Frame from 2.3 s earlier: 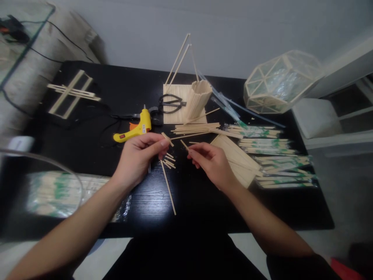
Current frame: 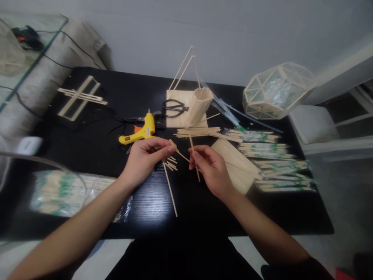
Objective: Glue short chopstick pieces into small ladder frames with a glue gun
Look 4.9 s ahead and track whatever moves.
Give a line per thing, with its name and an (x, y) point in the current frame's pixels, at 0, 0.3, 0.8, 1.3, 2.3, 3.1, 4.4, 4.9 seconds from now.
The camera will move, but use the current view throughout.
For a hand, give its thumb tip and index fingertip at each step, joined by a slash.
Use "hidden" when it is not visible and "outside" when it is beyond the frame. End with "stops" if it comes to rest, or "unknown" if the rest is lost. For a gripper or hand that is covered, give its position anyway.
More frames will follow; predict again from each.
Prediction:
short chopstick piece: (174, 145) (177, 148) (179, 150) stops
long wooden chopstick: (195, 158) (193, 162) (191, 166) stops
left hand: (176, 148)/(173, 148) (179, 152)/(176, 152) (181, 153)/(178, 153) stops
right hand: (192, 152)/(191, 152) (189, 158)/(188, 156) (186, 161)/(185, 159) (185, 163)/(185, 160) stops

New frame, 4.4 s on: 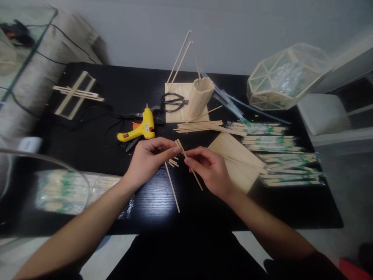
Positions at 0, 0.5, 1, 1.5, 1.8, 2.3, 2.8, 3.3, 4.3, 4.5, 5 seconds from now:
short chopstick piece: (179, 147) (179, 147) (179, 147) (179, 148) (185, 154) (182, 182) (173, 180) (162, 190) (157, 196) (155, 196) (151, 199)
long wooden chopstick: (191, 165) (191, 165) (191, 165) (192, 164) (200, 167) (198, 183) (190, 180) (179, 181) (175, 182) (174, 183) (173, 186)
long wooden chopstick: (172, 184) (172, 184) (172, 184) (172, 184) (172, 184) (172, 184) (161, 185) (151, 182) (149, 186) stops
left hand: (181, 150)/(178, 150) (181, 151)/(178, 150) (180, 151)/(178, 151) (181, 151)/(178, 150) (174, 148)/(172, 144) (176, 195)/(176, 184) (164, 194)/(164, 197) (152, 190)/(154, 190) (149, 198)/(152, 194) (147, 202)/(150, 197) (147, 203)/(150, 202)
right hand: (184, 160)/(184, 157) (184, 161)/(185, 158) (185, 162)/(186, 160) (185, 161)/(186, 158) (192, 166)/(190, 162) (193, 183)/(189, 184) (186, 181)/(181, 183) (177, 181)/(171, 187) (167, 188)/(163, 191) (164, 192)/(160, 191) (155, 196)/(157, 197)

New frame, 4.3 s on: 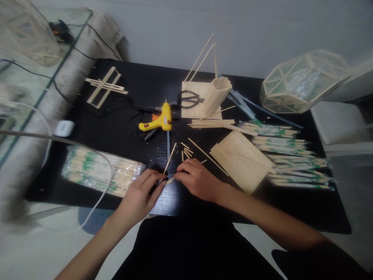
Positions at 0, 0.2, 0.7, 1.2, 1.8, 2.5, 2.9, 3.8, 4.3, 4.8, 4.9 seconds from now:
long wooden chopstick: (165, 170) (165, 171) (163, 172) (163, 174) (162, 175) (160, 176) (160, 175) stops
left hand: (163, 182)/(166, 179) (161, 186)/(165, 181) (161, 187)/(164, 186) (161, 186)/(164, 187) (162, 185)/(165, 187) (161, 186)/(162, 190) (160, 187)/(163, 191) (161, 184)/(165, 180) (162, 184)/(167, 186) (165, 183)/(166, 191) (165, 184)/(167, 191)
right hand: (180, 176)/(175, 179) (176, 178)/(173, 178) (169, 181)/(170, 183) (171, 181)/(173, 185) stops

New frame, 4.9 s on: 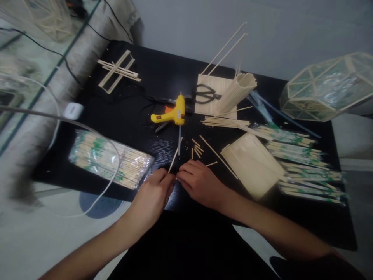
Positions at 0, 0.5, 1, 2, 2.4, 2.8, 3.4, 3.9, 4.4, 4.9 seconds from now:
short chopstick piece: hidden hidden hidden (175, 179) (176, 178) (175, 180) (184, 169) (201, 163) (213, 139) (217, 142)
long wooden chopstick: (195, 170) (195, 170) (195, 169) (195, 171) (195, 171) (191, 177) (200, 180) (214, 182) (215, 164) (212, 166)
left hand: (172, 179)/(173, 186) (170, 178)/(173, 185) (167, 179)/(174, 185) (167, 180)/(170, 185) (170, 182)/(174, 182) (166, 177)/(172, 173) (177, 169)/(179, 164) (182, 164)/(180, 167) (171, 122)/(170, 108) (171, 121)/(169, 111)
right hand: (179, 176)/(179, 181) (180, 177)/(179, 181) (180, 177)/(179, 181) (180, 176)/(178, 180) (180, 177)/(178, 175) (192, 178)/(192, 178) (203, 179)/(197, 182) (209, 179)/(209, 180) (213, 161)/(213, 161) (212, 162)/(212, 163)

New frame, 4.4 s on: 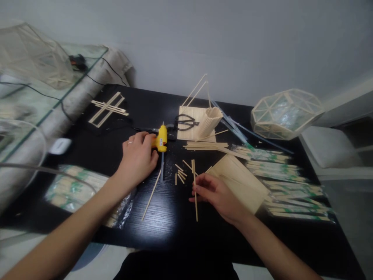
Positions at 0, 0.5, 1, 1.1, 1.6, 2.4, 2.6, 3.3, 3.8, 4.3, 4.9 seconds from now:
yellow hot glue gun: (159, 139) (159, 141) (158, 146) (159, 148) (164, 156) (163, 158) (163, 157) (162, 159) (162, 158) (162, 156) (161, 154)
left hand: (154, 150)/(154, 138) (155, 149)/(154, 140) (162, 151)/(161, 159) (162, 154)/(161, 161) (166, 162)/(160, 170) (167, 166)/(161, 168) (167, 165)/(155, 173) (166, 167)/(156, 171) (167, 166)/(156, 170) (166, 164)/(153, 171) (166, 162)/(155, 169)

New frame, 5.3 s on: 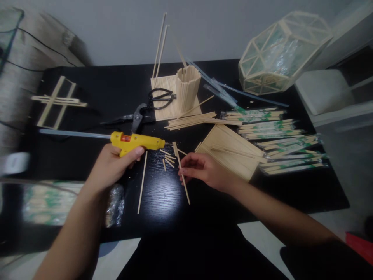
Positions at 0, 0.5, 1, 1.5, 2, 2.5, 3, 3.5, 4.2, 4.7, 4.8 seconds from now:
short chopstick piece: (175, 149) (175, 148) (174, 151) (174, 152) (176, 152) (177, 152) (175, 154) (176, 156) (174, 162) stops
long wooden chopstick: (182, 173) (183, 173) (182, 175) (182, 177) (182, 178) (183, 178) (182, 180) (182, 181) (182, 187) stops
long wooden chopstick: (143, 182) (143, 182) (143, 182) (143, 182) (143, 182) (143, 182) (145, 190) (170, 188) (179, 188) stops
yellow hot glue gun: (133, 143) (132, 142) (125, 127) (130, 119) (128, 121) stops
left hand: (144, 149)/(135, 161) (143, 149)/(135, 160) (131, 138)/(130, 138) (123, 130)/(125, 117) (122, 135)/(125, 122) (147, 160)/(140, 162) (154, 169)/(153, 172) (170, 168)/(169, 169) (176, 167)/(174, 163) stops
right hand: (179, 171)/(182, 169) (179, 172)/(182, 169) (178, 174)/(182, 171) (178, 177)/(182, 172) (179, 177)/(181, 171) (180, 177)/(181, 168) (181, 179)/(176, 149) (181, 182)/(176, 149) (179, 184)/(174, 155) stops

